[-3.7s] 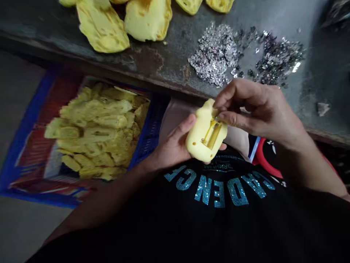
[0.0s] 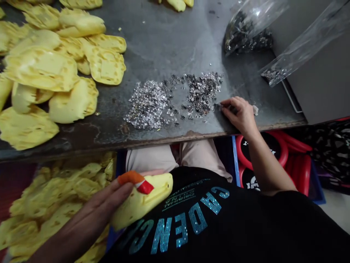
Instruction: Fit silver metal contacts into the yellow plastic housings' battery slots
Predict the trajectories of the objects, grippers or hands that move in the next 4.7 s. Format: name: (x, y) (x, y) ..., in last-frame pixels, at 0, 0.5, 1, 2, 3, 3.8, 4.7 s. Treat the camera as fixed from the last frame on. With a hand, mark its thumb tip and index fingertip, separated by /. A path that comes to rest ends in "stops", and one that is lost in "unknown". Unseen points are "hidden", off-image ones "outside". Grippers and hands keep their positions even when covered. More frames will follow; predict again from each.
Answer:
yellow plastic housing: (143, 199) (145, 199) (155, 188) (156, 179) (162, 178) (167, 180) (173, 168)
silver metal contact: (218, 105) (217, 110) (215, 112) (173, 152) (174, 155) (174, 156) hidden
left hand: (137, 179)/(145, 182) (147, 195)/(163, 182) (148, 200)/(171, 174) (149, 162)/(178, 154) (152, 166)/(185, 149) (156, 162)/(183, 149) (170, 173)/(169, 141)
right hand: (223, 109)/(219, 106) (224, 111)/(219, 111) (219, 114)/(220, 115) (180, 159)/(173, 158) (185, 159)/(169, 159) (185, 158)/(170, 159) (176, 147)/(186, 150)

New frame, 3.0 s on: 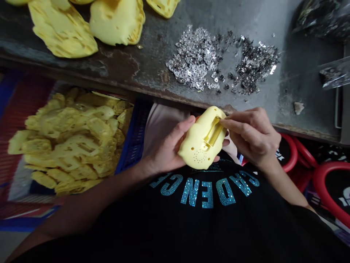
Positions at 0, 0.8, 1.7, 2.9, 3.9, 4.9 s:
yellow plastic housing: (203, 138) (203, 142) (213, 132) (203, 130) (197, 126) (207, 137)
silver metal contact: hidden hidden hidden hidden (279, 98) (227, 116)
left hand: (202, 123)/(224, 120) (198, 121)/(217, 120) (212, 136)/(212, 106) (204, 117)/(201, 104) (186, 108)/(198, 101) (201, 115)/(219, 123)
right hand: (227, 129)/(218, 122) (225, 128)/(213, 123) (219, 114)/(223, 121) unknown

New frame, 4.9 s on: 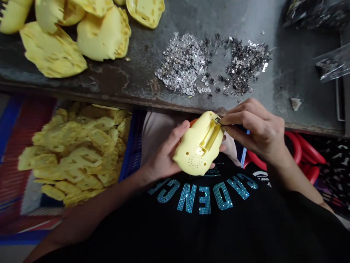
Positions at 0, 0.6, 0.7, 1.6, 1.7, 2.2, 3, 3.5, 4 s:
yellow plastic housing: (199, 144) (201, 146) (200, 146) (200, 145) (199, 144) (200, 146) (205, 147) (205, 148) (200, 146)
left hand: (190, 123)/(213, 127) (194, 127)/(216, 130) (192, 127)/(216, 132) (188, 128)/(210, 124) (188, 127)/(212, 125) (189, 126)/(209, 124) (201, 134)/(211, 124) (204, 135)/(213, 119) (195, 132)/(212, 130)
right hand: (224, 127)/(218, 127) (223, 131)/(217, 129) (224, 132)/(216, 129) (223, 127)/(211, 125) (227, 124)/(213, 124) (220, 128)/(214, 126) (222, 129)/(217, 128) (211, 129)/(217, 128) (224, 125)/(215, 126)

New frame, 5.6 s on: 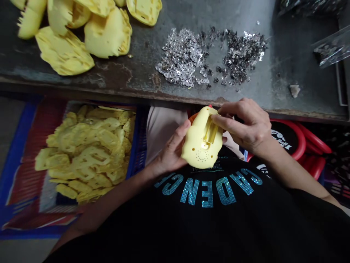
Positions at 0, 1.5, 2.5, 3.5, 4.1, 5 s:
yellow plastic housing: (203, 138) (221, 134) (189, 113) (199, 127) (204, 127) (212, 116)
silver metal contact: hidden hidden (190, 133) (198, 140) (204, 138) hidden
silver metal contact: hidden hidden (237, 89) (210, 117) (210, 116) hidden
left hand: (188, 120)/(209, 125) (227, 155)/(233, 121) (171, 125)/(203, 108) (193, 112)/(214, 115) (197, 108)/(218, 112) (210, 140)/(208, 122)
right hand: (217, 122)/(207, 120) (228, 126)/(230, 114) (243, 92)/(237, 90) (216, 122)/(210, 121) (217, 125)/(211, 123) (214, 122)/(216, 93)

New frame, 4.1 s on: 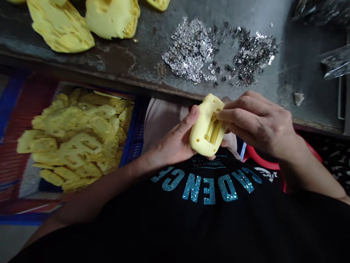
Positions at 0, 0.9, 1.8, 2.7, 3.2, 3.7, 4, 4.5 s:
yellow plastic housing: (208, 126) (217, 115) (168, 105) (193, 114) (200, 124) stops
silver metal contact: (207, 137) hidden (170, 122) (191, 127) (201, 135) (202, 137) hidden hidden
silver metal contact: hidden hidden (206, 82) (211, 95) (208, 110) (205, 113) (206, 114) hidden
left hand: (204, 106)/(223, 112) (212, 140)/(211, 121) (147, 97)/(179, 97) (176, 93)/(205, 103) (193, 101)/(218, 110) (195, 105)/(219, 111) (192, 103)/(215, 115) (209, 138)/(202, 101)
right hand: (222, 125)/(216, 123) (217, 122)/(224, 92) (205, 84)/(206, 82) (213, 94)/(219, 98) (213, 108)/(210, 113) (207, 109)/(209, 119) (218, 105)/(212, 108) (202, 123)/(202, 99)

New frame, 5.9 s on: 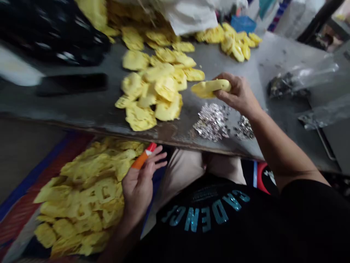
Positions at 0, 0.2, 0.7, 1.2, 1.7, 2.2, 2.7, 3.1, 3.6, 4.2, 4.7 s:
yellow plastic housing: (211, 88) (225, 178) (230, 169) (223, 162) (220, 162) (220, 164) (221, 165) (222, 167) (225, 168) (231, 174) (228, 180)
silver metal contact: hidden hidden hidden hidden hidden hidden hidden (234, 132) (245, 148) (241, 155) (235, 160)
left hand: (151, 161)/(153, 151) (211, 176)/(218, 158) (212, 151)/(228, 162) (210, 149)/(223, 156) (208, 150)/(223, 153) (211, 151)/(221, 153) (210, 152)/(223, 154) (212, 153)/(224, 156) (217, 153)/(226, 157) (226, 157)/(237, 159) (223, 156)/(239, 168)
right hand: (213, 98)/(211, 92) (219, 183)/(215, 176) (249, 141)/(246, 140) (239, 132)/(236, 131) (246, 131)/(243, 131) (242, 132)/(240, 132) (241, 132)/(239, 132) (237, 131)/(235, 131) (247, 151)/(246, 151) (244, 163)/(240, 161) (240, 167)/(234, 165)

